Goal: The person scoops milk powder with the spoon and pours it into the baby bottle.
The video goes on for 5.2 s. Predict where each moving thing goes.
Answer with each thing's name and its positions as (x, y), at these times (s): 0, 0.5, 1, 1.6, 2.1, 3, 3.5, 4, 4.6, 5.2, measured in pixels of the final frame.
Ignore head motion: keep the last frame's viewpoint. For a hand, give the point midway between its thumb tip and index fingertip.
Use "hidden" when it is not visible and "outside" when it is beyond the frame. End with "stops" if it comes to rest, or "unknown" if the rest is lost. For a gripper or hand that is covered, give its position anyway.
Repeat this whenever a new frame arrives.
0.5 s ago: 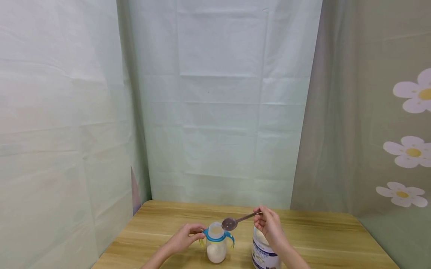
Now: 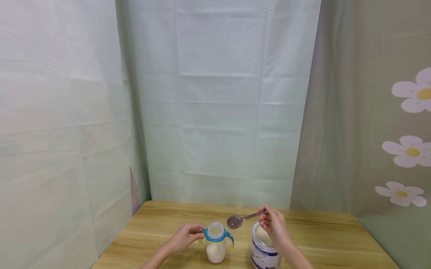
brown long-handled spoon: (245, 218) (249, 218) (252, 218) (254, 218) (258, 218) (269, 217) (275, 221) (279, 230) (278, 234) (277, 230)
right hand: (256, 208) (259, 208) (263, 209) (266, 209) (269, 209) (278, 206) (279, 209) (277, 212) (280, 217) (285, 221)

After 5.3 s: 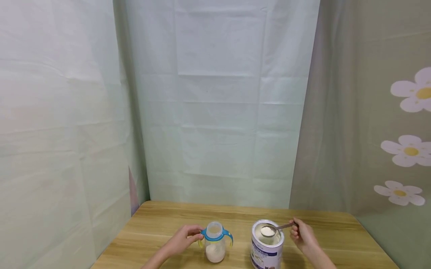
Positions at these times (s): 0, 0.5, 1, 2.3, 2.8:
brown long-handled spoon: (277, 228) (279, 229) (278, 227) (272, 220) (270, 219)
right hand: (286, 221) (288, 222) (287, 223) (283, 214) (281, 213)

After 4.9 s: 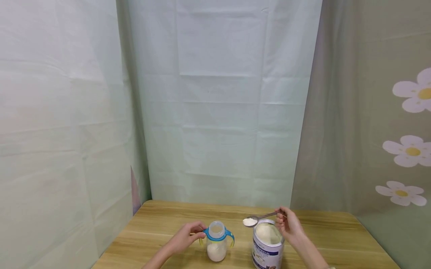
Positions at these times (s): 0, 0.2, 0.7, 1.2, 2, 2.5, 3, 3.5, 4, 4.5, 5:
brown long-handled spoon: (261, 217) (259, 218) (257, 218) (254, 219) (250, 219) (246, 219) (241, 219) (237, 218) (232, 218) (228, 218) (226, 221)
right hand: (272, 209) (271, 210) (267, 210) (264, 211) (260, 211) (256, 212) (252, 211) (247, 210) (242, 210) (237, 209) (229, 211)

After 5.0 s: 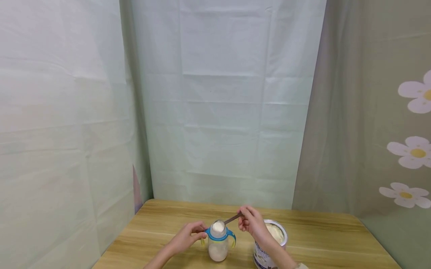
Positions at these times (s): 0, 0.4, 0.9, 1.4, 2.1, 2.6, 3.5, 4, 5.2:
brown long-handled spoon: (228, 221) (227, 223) (224, 226) (222, 228) (226, 226) (230, 221) (235, 220) (241, 218) (255, 217)
right hand: (231, 211) (226, 215) (222, 224) (221, 232) (228, 220) (235, 213) (243, 213) (249, 211) (266, 212)

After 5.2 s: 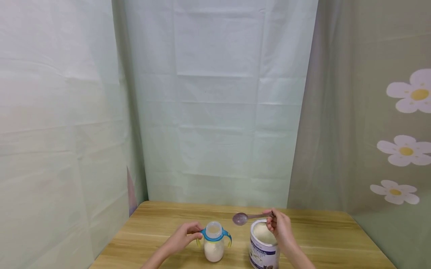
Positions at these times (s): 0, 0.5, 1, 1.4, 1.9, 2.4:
brown long-handled spoon: (251, 217) (256, 219) (261, 220) (266, 223) (271, 226) (273, 229)
right hand: (261, 211) (265, 212) (270, 213) (275, 215) (280, 218) (282, 220)

